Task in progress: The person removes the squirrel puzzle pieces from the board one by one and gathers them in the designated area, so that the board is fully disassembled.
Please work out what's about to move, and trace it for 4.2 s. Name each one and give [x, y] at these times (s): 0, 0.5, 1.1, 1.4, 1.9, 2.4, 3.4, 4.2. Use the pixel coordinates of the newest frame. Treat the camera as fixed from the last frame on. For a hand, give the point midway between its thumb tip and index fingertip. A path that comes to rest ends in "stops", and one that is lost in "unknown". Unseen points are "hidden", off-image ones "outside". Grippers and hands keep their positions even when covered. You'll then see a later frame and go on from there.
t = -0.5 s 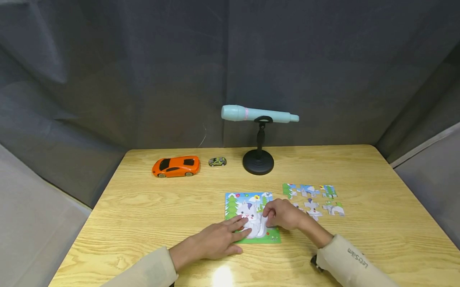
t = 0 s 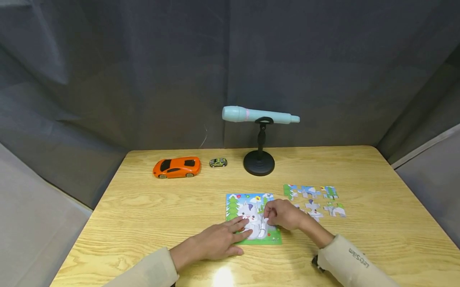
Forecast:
green corner puzzle piece with white squirrel tail: [271, 233] [274, 229] [304, 224] [318, 225] [340, 232] [344, 233] hidden [343, 233]
right hand: [273, 218] [280, 214] [308, 209] [321, 210] [339, 217] [344, 217] [292, 204] [259, 220]

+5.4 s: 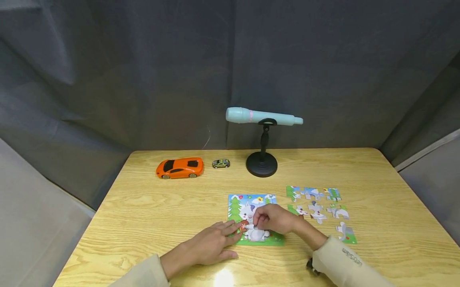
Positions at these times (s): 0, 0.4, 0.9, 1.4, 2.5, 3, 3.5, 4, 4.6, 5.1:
puzzle piece with white squirrel body: [256, 234] [272, 226] [302, 227] [319, 231] [322, 235] stops
green corner puzzle piece with red-brown acorn: [240, 230] [240, 230] [240, 230] [240, 230] [240, 230] [240, 230] [240, 230] [237, 230] [240, 228] [261, 222]
right hand: [263, 223] [278, 214] [306, 215] [321, 219] [309, 215] [277, 214] [253, 220] [246, 221] [250, 219] [267, 209]

